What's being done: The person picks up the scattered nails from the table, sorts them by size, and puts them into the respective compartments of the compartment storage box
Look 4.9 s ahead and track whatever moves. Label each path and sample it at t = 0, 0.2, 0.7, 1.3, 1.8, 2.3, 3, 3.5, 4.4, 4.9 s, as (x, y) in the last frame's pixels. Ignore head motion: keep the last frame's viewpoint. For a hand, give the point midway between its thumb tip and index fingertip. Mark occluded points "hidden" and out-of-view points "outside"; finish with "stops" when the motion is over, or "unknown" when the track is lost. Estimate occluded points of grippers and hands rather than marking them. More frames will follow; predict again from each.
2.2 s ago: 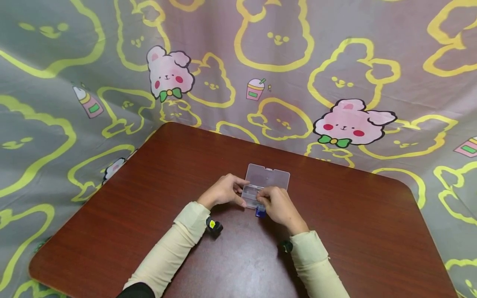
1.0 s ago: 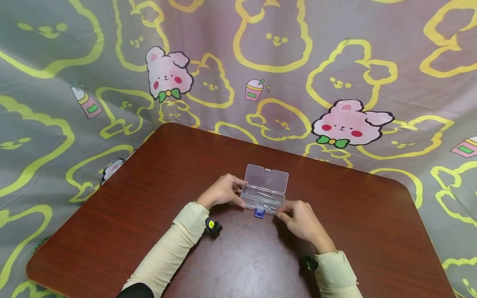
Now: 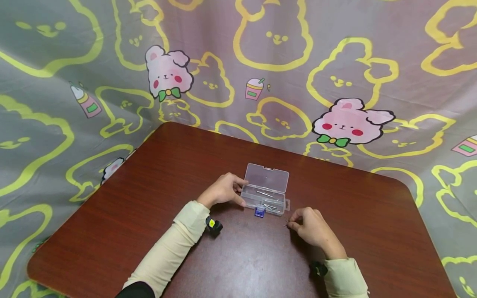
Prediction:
small silver nail: (288, 223) (288, 223) (287, 222) (287, 223) (287, 220) (288, 216) (288, 217) (285, 213) (269, 201) (262, 199)
right hand: (290, 225) (291, 226) (293, 228) (292, 227) (291, 228) (291, 224) (291, 220) (288, 216) (271, 205) (265, 201)

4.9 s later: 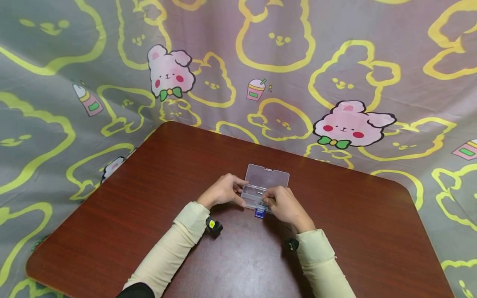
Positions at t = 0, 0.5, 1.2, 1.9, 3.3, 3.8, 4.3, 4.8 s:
small silver nail: (263, 199) (259, 198) (258, 198) (271, 205) (286, 228) (288, 225) (287, 225) (287, 214)
right hand: (265, 202) (259, 201) (257, 200) (272, 208) (289, 231) (289, 232) (292, 229) (289, 217)

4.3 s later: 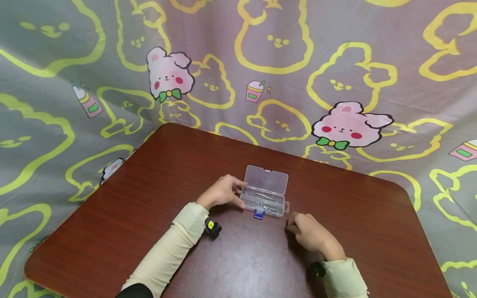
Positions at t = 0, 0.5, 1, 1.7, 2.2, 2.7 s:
small silver nail: (286, 225) (286, 215) (283, 206) (272, 201) (261, 198) (256, 197)
right hand: (291, 230) (288, 218) (284, 212) (274, 206) (263, 201) (258, 200)

